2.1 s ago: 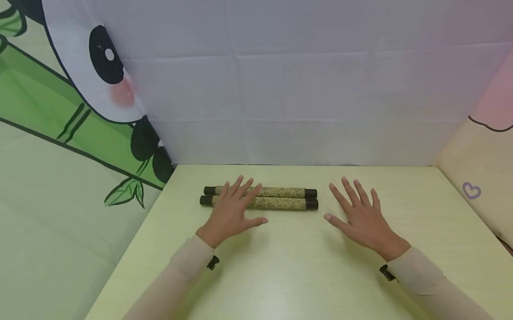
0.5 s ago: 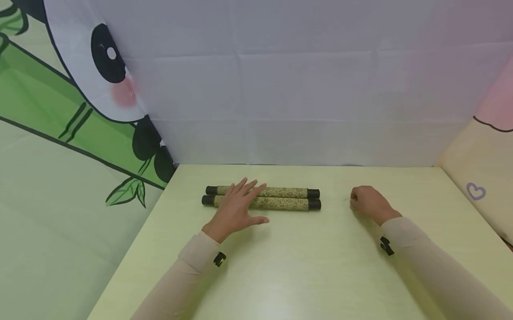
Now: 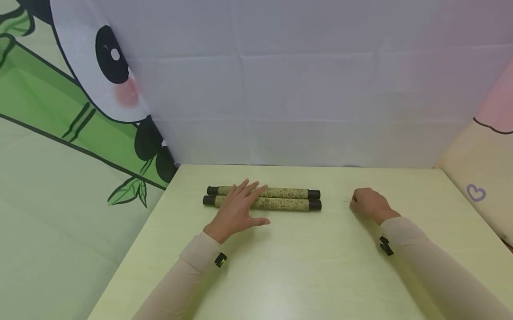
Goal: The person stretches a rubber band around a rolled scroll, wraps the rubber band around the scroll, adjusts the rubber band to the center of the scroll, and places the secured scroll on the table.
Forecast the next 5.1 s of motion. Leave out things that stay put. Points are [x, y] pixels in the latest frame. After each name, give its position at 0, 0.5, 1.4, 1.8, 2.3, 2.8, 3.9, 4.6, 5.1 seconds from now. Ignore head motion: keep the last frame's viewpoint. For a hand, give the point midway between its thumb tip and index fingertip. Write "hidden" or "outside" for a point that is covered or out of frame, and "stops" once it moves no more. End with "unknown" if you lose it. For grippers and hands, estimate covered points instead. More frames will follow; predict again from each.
thin white rubber band: hidden hidden [322, 197] [314, 202] [311, 205] [305, 207] stops
left hand: [262, 204] [262, 203] [268, 200] [273, 200] [291, 201] [293, 207] [291, 199] stops
right hand: [346, 205] [344, 198] [320, 193] [311, 197] [302, 203] [300, 204] [300, 193] [297, 201] [296, 201]

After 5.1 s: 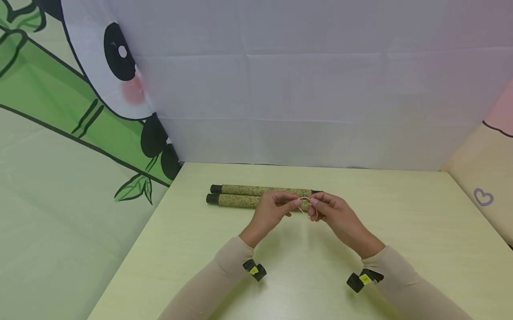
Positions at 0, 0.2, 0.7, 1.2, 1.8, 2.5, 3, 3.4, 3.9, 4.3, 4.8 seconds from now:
green-gold rolled scroll with black ends: [266, 198] [266, 198] [266, 198] [266, 198] [269, 194] [267, 196] [266, 198] [267, 198] [277, 181] [281, 168] [286, 161]
thin white rubber band: [307, 206] [307, 209] [310, 206] [323, 210] [326, 214] [324, 220] [326, 225] [330, 229] [332, 231] [331, 230] [333, 224]
left hand: [294, 201] [294, 202] [294, 197] [285, 190] [282, 193] [281, 196] [280, 200] [280, 200] [284, 180] [283, 166] [283, 152]
right hand: [301, 202] [298, 210] [307, 203] [312, 203] [315, 207] [313, 213] [315, 218] [320, 220] [323, 222] [322, 222] [323, 216]

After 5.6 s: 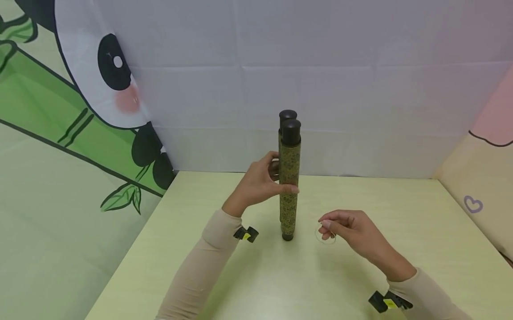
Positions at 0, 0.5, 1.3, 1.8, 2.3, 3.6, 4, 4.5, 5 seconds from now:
green-gold rolled scroll with black ends: [289, 178] [294, 177] [296, 177] [299, 178] [302, 179] [297, 181] [296, 181] [291, 185] [285, 186]
thin white rubber band: [325, 234] [326, 212] [310, 138] [312, 127] [311, 127] [308, 137] [306, 138] [300, 144] [292, 144]
left hand: [286, 174] [295, 174] [296, 173] [298, 175] [302, 176] [298, 178] [296, 177] [290, 182] [284, 181]
right hand: [313, 223] [312, 199] [301, 128] [298, 113] [294, 111] [305, 129] [305, 133] [308, 145] [303, 161]

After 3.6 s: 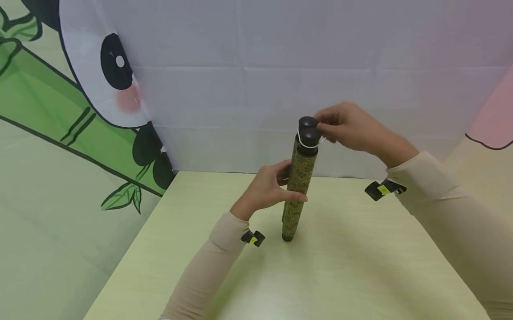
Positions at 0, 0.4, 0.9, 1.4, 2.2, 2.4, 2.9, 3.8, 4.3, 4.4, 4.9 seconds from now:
green-gold rolled scroll with black ends: [297, 182] [296, 183] [291, 186] [286, 188] [284, 188] [287, 188] [293, 189] stops
thin white rubber band: [309, 140] [307, 141] [301, 146] [293, 146] [290, 141] [294, 140] [301, 140] [297, 144] [305, 146] [308, 146] [326, 144]
left hand: [298, 180] [296, 179] [290, 184] [285, 183] [275, 178] [271, 176] [279, 180] [294, 192] [296, 196] stops
right hand: [306, 131] [306, 136] [309, 147] [304, 163] [288, 161] [293, 160] [301, 158] [300, 163] [313, 157] [319, 157] [355, 151]

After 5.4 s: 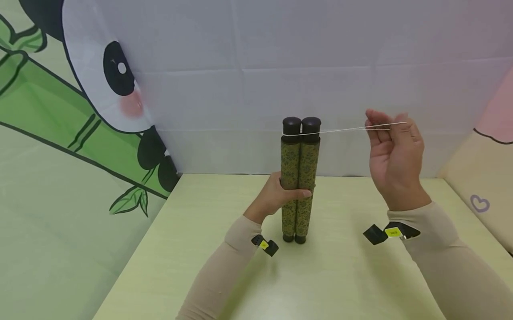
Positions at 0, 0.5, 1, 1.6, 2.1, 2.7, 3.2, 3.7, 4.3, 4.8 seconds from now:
thin white rubber band: [345, 129] [349, 129] [343, 134] [336, 136] [326, 137] [327, 131] [316, 133] [303, 139] [300, 134] [300, 127]
right hand: [383, 116] [398, 117] [384, 130] [369, 126] [348, 121] [349, 115] [323, 120] [295, 132] [287, 122] [287, 122]

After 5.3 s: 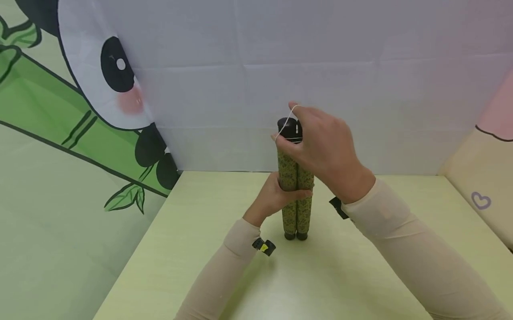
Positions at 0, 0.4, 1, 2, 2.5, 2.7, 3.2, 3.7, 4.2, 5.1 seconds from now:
green-gold rolled scroll with black ends: [296, 180] [297, 182] [299, 183] [301, 190] [299, 193] [299, 194] [292, 195] [292, 193] [293, 194] [300, 186]
thin white rubber band: [288, 131] [279, 129] [285, 145] [297, 151] [296, 153] [298, 154] [293, 154] [299, 151] [296, 151] [304, 145]
left hand: [302, 186] [302, 187] [304, 189] [304, 197] [302, 200] [302, 202] [296, 202] [296, 200] [296, 202] [303, 193]
right hand: [278, 125] [275, 130] [281, 141] [289, 147] [293, 150] [295, 151] [295, 147] [308, 147] [314, 150] [322, 147]

